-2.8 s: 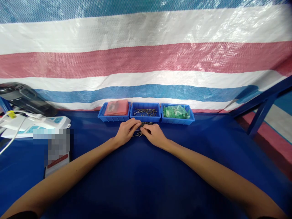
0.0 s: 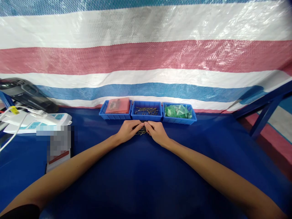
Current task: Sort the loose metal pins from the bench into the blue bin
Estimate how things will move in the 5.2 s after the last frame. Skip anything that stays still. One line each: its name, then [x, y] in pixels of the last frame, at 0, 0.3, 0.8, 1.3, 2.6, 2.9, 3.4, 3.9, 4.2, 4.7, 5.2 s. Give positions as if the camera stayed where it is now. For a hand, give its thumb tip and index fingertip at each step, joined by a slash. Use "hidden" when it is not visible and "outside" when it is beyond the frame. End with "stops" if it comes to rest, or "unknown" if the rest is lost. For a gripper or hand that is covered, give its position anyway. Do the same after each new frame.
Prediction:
left hand: [143, 125]/[141, 129] [143, 125]/[141, 129] [144, 125]/[142, 128] [144, 125]/[142, 129] [144, 126]/[142, 128] [142, 124]/[135, 131] [143, 125]/[142, 127] [140, 123]/[143, 122] [139, 121]/[142, 121] [140, 122]/[143, 123] [142, 124]/[145, 126]

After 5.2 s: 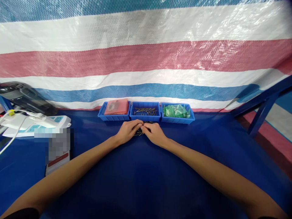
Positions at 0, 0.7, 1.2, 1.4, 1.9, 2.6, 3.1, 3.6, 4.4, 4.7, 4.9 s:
left hand: [141, 125]/[143, 126] [142, 124]/[143, 127] [139, 122]/[141, 125] [138, 122]/[141, 125] [140, 123]/[142, 125] [139, 124]/[140, 122] [139, 123]/[140, 121] [139, 121]/[136, 123] [141, 122]/[138, 125] [141, 122]/[139, 127] [141, 123]/[138, 127]

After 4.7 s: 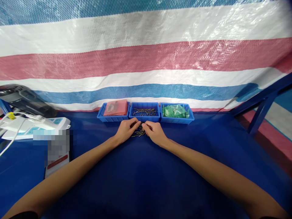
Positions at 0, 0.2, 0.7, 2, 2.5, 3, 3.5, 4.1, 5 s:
left hand: [140, 123]/[138, 127] [141, 123]/[138, 128] [141, 123]/[138, 128] [140, 122]/[140, 126] [140, 123]/[140, 126] [141, 123]/[140, 126] [141, 123]/[140, 126] [140, 121]/[138, 123] [135, 121]/[135, 121]

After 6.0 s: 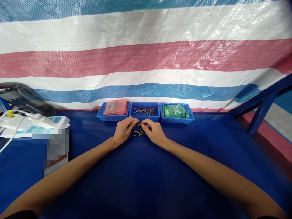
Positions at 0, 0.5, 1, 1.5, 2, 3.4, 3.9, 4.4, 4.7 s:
right hand: [142, 125]/[140, 126] [141, 126]/[140, 127] [142, 125]/[141, 129] [141, 127]/[144, 135] [142, 126]/[142, 132] [142, 124]/[142, 131] [142, 125]/[144, 133] stops

